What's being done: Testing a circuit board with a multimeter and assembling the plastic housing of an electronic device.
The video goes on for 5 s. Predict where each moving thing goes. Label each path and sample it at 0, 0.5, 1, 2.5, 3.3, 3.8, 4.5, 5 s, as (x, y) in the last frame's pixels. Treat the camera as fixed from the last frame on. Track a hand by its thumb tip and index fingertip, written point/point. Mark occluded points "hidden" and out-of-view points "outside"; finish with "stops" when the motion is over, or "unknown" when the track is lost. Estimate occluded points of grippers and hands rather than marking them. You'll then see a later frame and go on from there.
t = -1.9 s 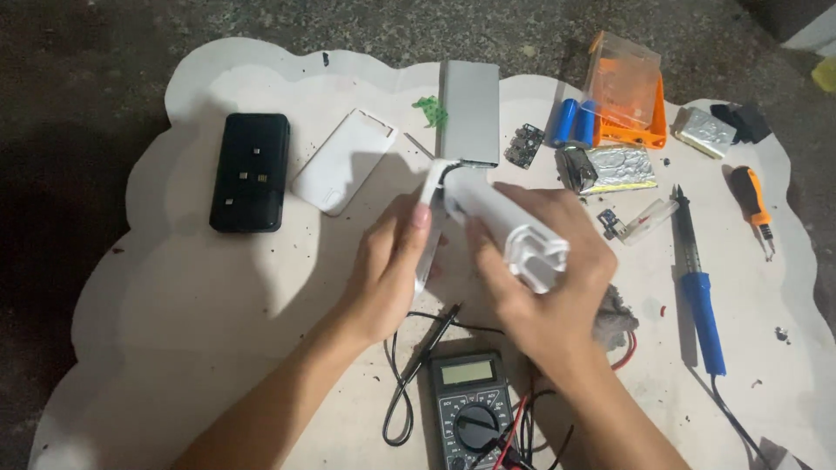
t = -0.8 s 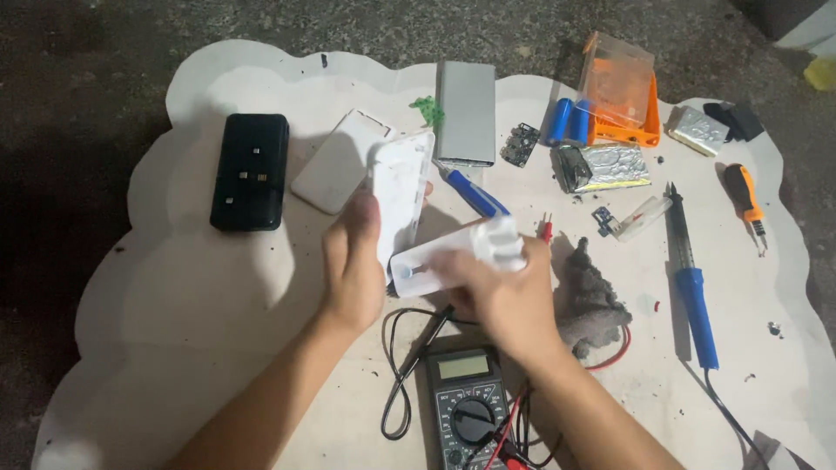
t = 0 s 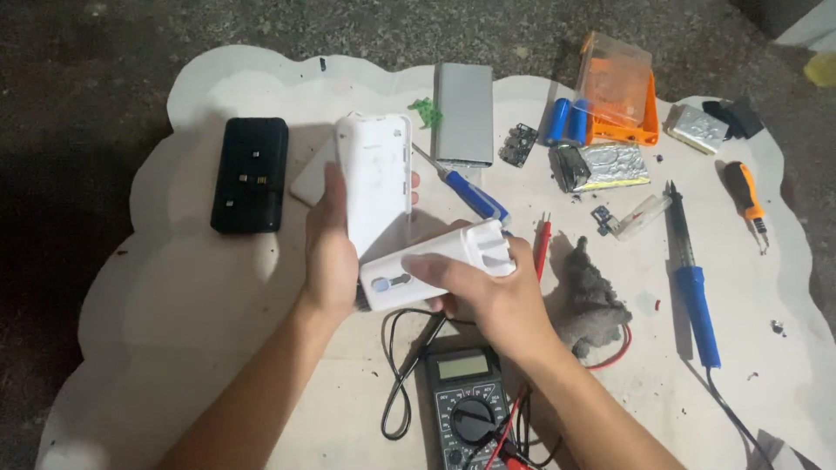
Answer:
white plastic housing shell: (376, 189) (427, 263) (407, 213) (417, 234) (410, 201) (444, 218) (440, 224) (436, 227)
white cleaning brush with dark bristles: (434, 266) (496, 210) (452, 264) (485, 213) (499, 215) (560, 212) (532, 236) (532, 230)
left hand: (335, 163)/(404, 170) (389, 195)/(469, 211) (355, 175)/(441, 192) (380, 192)/(402, 177) (403, 213)/(430, 189) (433, 242)/(458, 216) (426, 229)/(451, 242) (419, 223)/(457, 235)
right hand: (414, 272)/(422, 273) (482, 214)/(495, 173) (435, 264)/(432, 259) (474, 235)/(482, 183) (479, 221)/(497, 185) (504, 202)/(530, 177) (475, 222)/(484, 195) (471, 218)/(480, 198)

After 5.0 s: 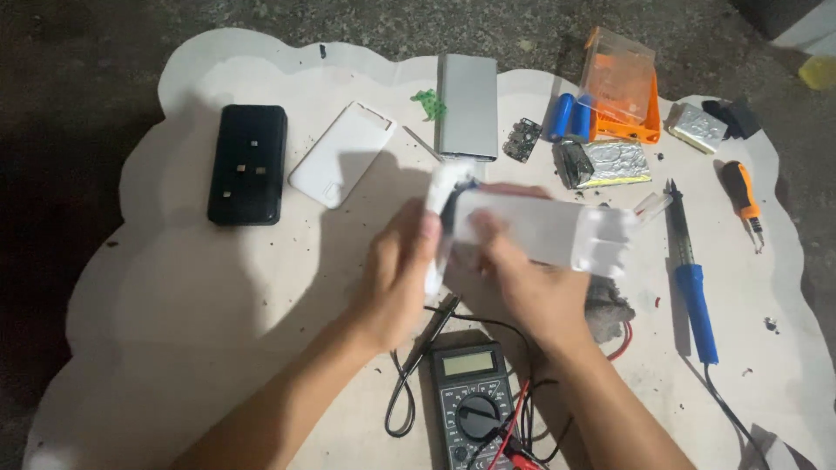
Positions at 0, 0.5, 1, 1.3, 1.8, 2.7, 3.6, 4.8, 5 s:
white plastic housing shell: (441, 225) (425, 210) (434, 222) (450, 220) (446, 241) (422, 243) (421, 220) (414, 206) (415, 219)
white cleaning brush with dark bristles: (538, 228) (494, 255) (548, 221) (572, 219) (554, 225) (583, 212) (597, 206) (540, 227) (547, 218)
left hand: (426, 220)/(461, 232) (413, 198)/(452, 191) (423, 199)/(447, 176) (453, 227)/(459, 179) (460, 239)/(455, 190) (392, 180)/(470, 228) (400, 205)/(435, 183) (418, 204)/(390, 185) (413, 199)/(413, 191)
right hand: (477, 215)/(486, 195) (414, 264)/(439, 227) (498, 216)/(507, 192) (514, 194)/(527, 168) (499, 202)/(509, 178) (537, 203)/(519, 172) (548, 196)/(545, 170) (471, 226)/(488, 213) (486, 202)/(480, 214)

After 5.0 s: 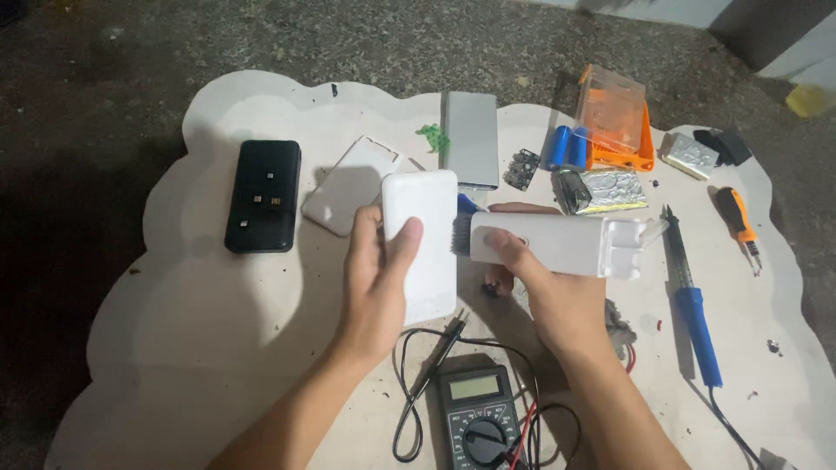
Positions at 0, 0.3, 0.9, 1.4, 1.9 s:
white cleaning brush with dark bristles: (549, 244) (550, 241) (552, 243) (524, 254) (480, 278)
left hand: (420, 227)/(420, 219) (407, 212)/(420, 211) (399, 209)/(415, 204) (396, 206)/(399, 191) (406, 219)/(443, 251)
right hand: (489, 230)/(484, 240) (495, 228)/(485, 229) (498, 237)/(493, 210) (467, 262)/(458, 238) (438, 301)/(424, 278)

